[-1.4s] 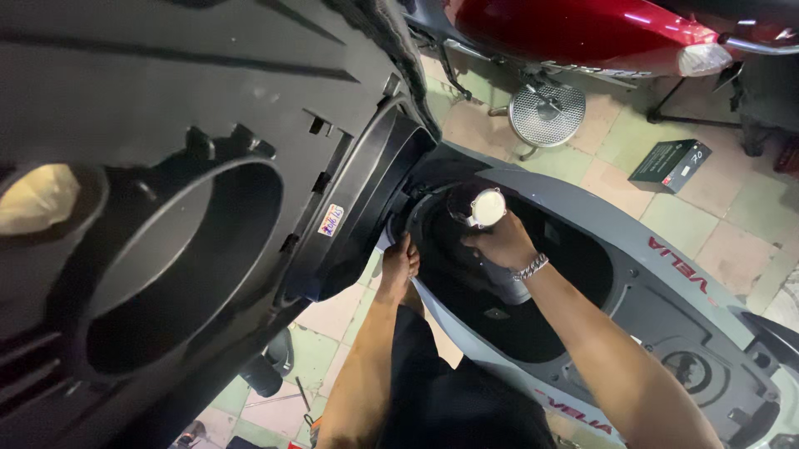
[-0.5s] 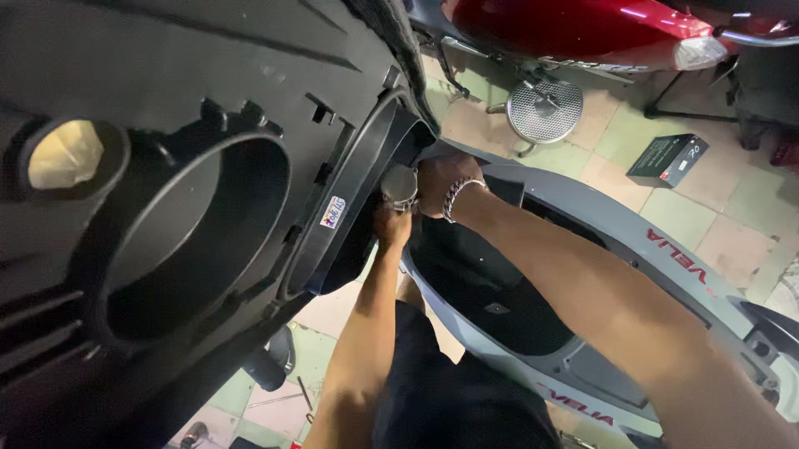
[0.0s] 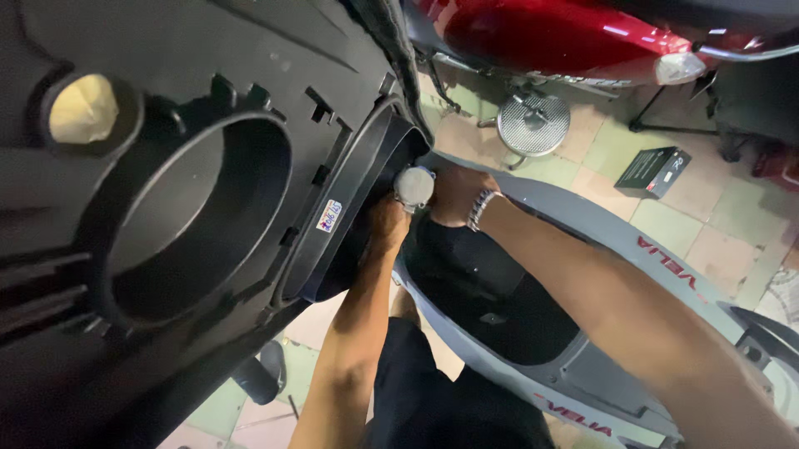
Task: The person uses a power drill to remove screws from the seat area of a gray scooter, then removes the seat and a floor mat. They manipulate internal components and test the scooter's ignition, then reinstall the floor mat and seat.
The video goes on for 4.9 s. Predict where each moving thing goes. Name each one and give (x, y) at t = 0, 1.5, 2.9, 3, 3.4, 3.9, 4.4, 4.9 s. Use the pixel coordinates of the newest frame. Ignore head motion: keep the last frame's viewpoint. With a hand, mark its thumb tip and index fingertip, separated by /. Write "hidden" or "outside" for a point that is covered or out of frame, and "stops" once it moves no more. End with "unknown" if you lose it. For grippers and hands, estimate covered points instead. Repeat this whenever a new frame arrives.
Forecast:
cordless power drill: (418, 190) (334, 314) (290, 245) (302, 244) stops
dark gray scooter seat with storage bucket: (187, 175) (187, 175) (187, 175) (187, 175) (187, 175) (187, 175) (75, 121) (300, 39)
left hand: (409, 202)/(403, 196) (277, 227)/(279, 224) (223, 279)/(224, 277) (221, 281)/(224, 278) (235, 270)/(239, 264) (153, 378)/(81, 367) (71, 304)/outside (273, 328)/(162, 251)
right hand: (436, 209)/(444, 197) (267, 324)/(276, 292) (265, 258)/(268, 250) (251, 265)/(259, 255) (284, 293)/(292, 278) (442, 362)/(433, 345) (470, 423)/(455, 415) (569, 389)/(614, 435)

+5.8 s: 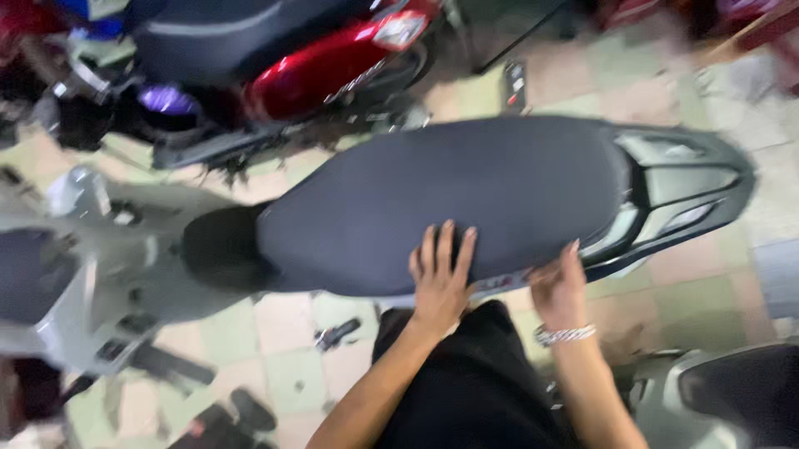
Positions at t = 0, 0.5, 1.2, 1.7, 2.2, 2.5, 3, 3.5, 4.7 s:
dark gray scooter seat with storage bucket: (449, 206) (503, 201) (600, 196) (632, 238) (578, 272) (591, 267) (736, 179) (736, 179) hidden
left hand: (477, 294)/(467, 241) (282, 254)/(303, 242) (314, 142)/(319, 135) (480, 127)/(488, 142) (464, 205)/(460, 218) (474, 213)/(465, 221) outside (552, 236)/(517, 221) (355, 245)/(352, 239)
right hand: (582, 252)/(556, 239) (575, 219)/(573, 222) outside (756, 354)/(748, 343) (640, 322)/(631, 322) (644, 333)/(629, 343) (695, 186)/(693, 178) (589, 151)/(588, 115) (376, 252)/(365, 226)

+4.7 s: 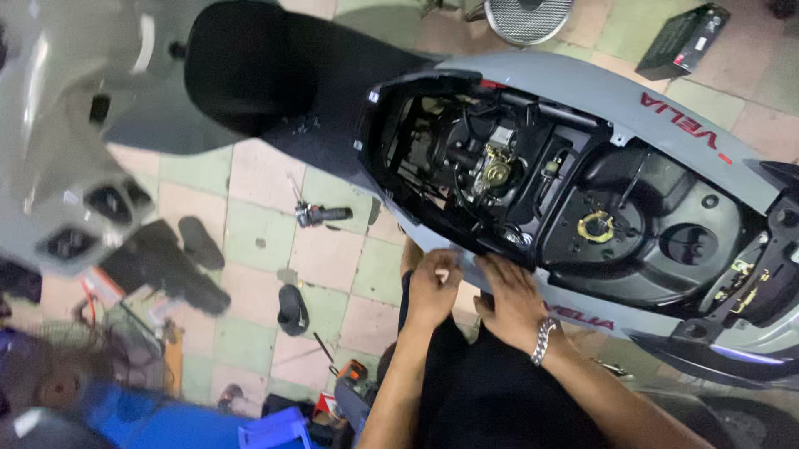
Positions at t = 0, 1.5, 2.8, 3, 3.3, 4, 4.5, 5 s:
left hand: (455, 266)/(454, 254) (96, 270)/(48, 278) (488, 220)/(484, 213) (488, 221)/(485, 216) (493, 210)/(479, 206) (474, 231)/(471, 224) (465, 231)/(475, 230) (472, 222)/(468, 219)
right hand: (476, 297)/(481, 255) (408, 281)/(408, 244) (472, 241)/(476, 230) (472, 247)/(475, 243) (468, 243)/(472, 238) (460, 251)/(485, 219) (465, 249)/(481, 224) (461, 251)/(472, 238)

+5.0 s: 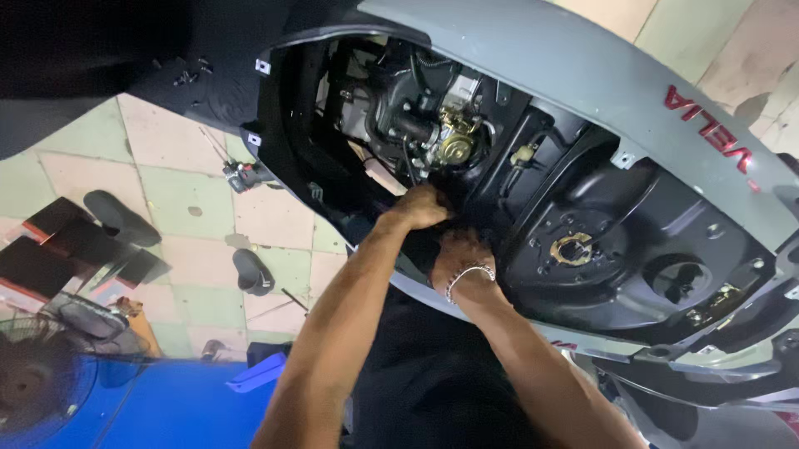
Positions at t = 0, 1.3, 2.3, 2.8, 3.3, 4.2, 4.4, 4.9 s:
left hand: (450, 216)/(445, 207) (454, 218)/(448, 207) (533, 90)/(517, 77) (520, 94)/(511, 95) (528, 97)/(523, 111) (510, 109)/(503, 116) (516, 118)/(518, 109) (508, 134)/(493, 143)
right hand: (442, 273)/(453, 246) (451, 258)/(451, 219) (434, 239)/(440, 216) (434, 246)/(444, 218) (439, 245)/(443, 222) (462, 207)/(490, 172) (480, 171)/(487, 152) (520, 158)/(504, 154)

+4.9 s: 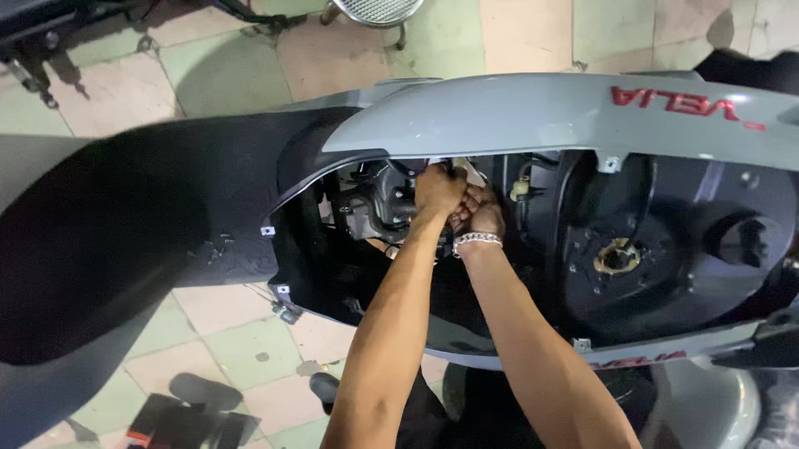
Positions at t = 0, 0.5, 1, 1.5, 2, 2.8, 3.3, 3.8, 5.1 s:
black rubber mat: (468, 177) (455, 185) (435, 186) (435, 185) (439, 195) (429, 188) (405, 170) (383, 153) (486, 189)
left hand: (461, 176)/(455, 186) (446, 196)/(438, 188) (443, 207)/(442, 214) (441, 213)/(426, 220) (455, 239)/(437, 240) (425, 185)/(407, 191) (414, 190)/(413, 198) (428, 249)/(412, 244) (433, 283)/(423, 276)
right hand: (486, 185)/(471, 189) (448, 208)/(442, 212) (462, 217)/(451, 218) (465, 229)/(452, 229) (456, 248)/(443, 250) (444, 240)/(456, 221) (432, 141)/(437, 138) (397, 202)/(417, 204) (486, 254)/(493, 275)

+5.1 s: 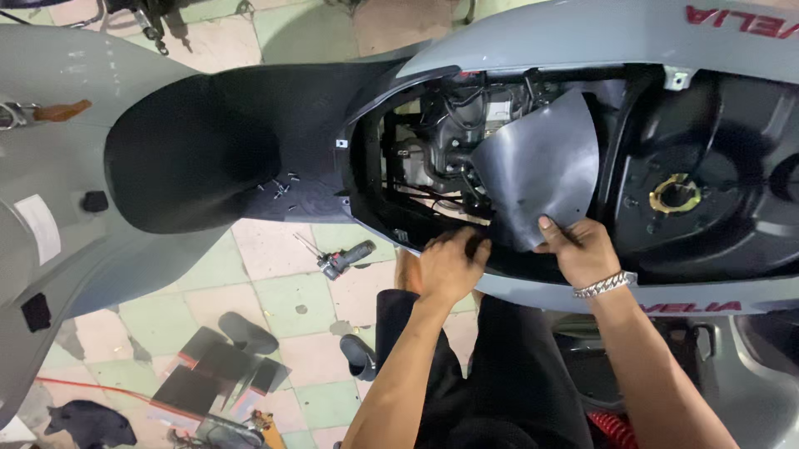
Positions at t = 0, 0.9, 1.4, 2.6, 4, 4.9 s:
black rubber mat: (539, 172) (443, 196) (445, 155) (470, 163) stops
left hand: (486, 242)/(476, 237) (463, 266)/(452, 254) (508, 250)/(473, 230) (536, 238)/(526, 233) (499, 264)/(501, 248) (503, 254)/(504, 245)
right hand: (539, 221)/(542, 245) (482, 270)/(478, 228) (429, 215)/(439, 180) (554, 290)/(571, 234) (537, 270)/(540, 254) (536, 269)/(536, 261)

